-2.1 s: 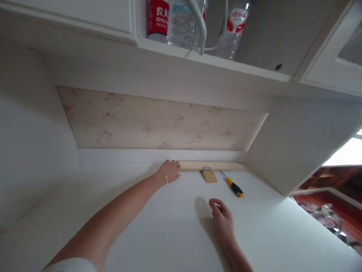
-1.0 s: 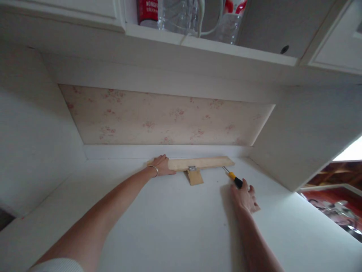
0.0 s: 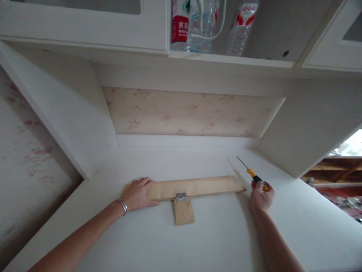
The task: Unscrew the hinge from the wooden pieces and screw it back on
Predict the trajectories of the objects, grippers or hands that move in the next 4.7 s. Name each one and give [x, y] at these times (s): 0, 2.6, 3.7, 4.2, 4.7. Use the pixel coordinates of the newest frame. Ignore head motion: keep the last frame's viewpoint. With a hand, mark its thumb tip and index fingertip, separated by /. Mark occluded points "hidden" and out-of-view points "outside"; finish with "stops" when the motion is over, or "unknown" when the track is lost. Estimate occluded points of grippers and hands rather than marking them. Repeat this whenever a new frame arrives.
yellow and black screwdriver: [255, 177] hidden [258, 176] [259, 181] [206, 169]
left hand: [157, 204]/[155, 185] [124, 228]/[123, 231] [128, 227]/[130, 225] [146, 223]/[148, 225] [175, 201]/[175, 197]

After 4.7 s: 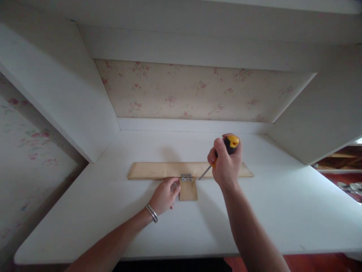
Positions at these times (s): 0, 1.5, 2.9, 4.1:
yellow and black screwdriver: [219, 156] [198, 151] [193, 153] [189, 153]
left hand: [181, 186]/[180, 182] [186, 183]/[185, 185] [184, 182]/[184, 182] [185, 180]/[183, 183]
right hand: [219, 139]/[224, 138] [191, 139]/[196, 141] [190, 142]/[193, 140] [185, 146]/[187, 135]

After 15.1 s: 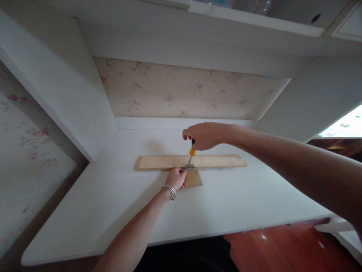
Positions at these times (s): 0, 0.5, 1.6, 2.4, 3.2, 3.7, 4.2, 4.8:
right hand: [193, 146]/[185, 139] [188, 144]/[185, 134] [186, 139]/[197, 139] [191, 142]/[195, 137] [184, 137]/[194, 134] [183, 137]/[192, 133] [189, 139]/[192, 135] [189, 145]/[185, 132]

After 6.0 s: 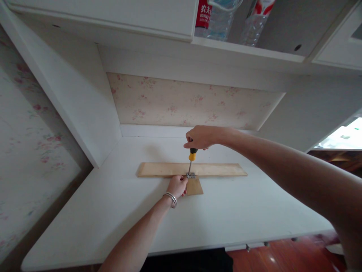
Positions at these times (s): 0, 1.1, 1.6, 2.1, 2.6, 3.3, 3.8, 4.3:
yellow and black screwdriver: [192, 154] [193, 154] [192, 154] [193, 154] [192, 153] [193, 153] [197, 149] [228, 157]
right hand: [189, 149]/[192, 147] [191, 150]/[187, 144] [191, 149]/[190, 147] [193, 151]/[190, 147] [191, 149]/[191, 146] [190, 150]/[191, 147] [203, 145]/[196, 145] [237, 158]/[234, 152]

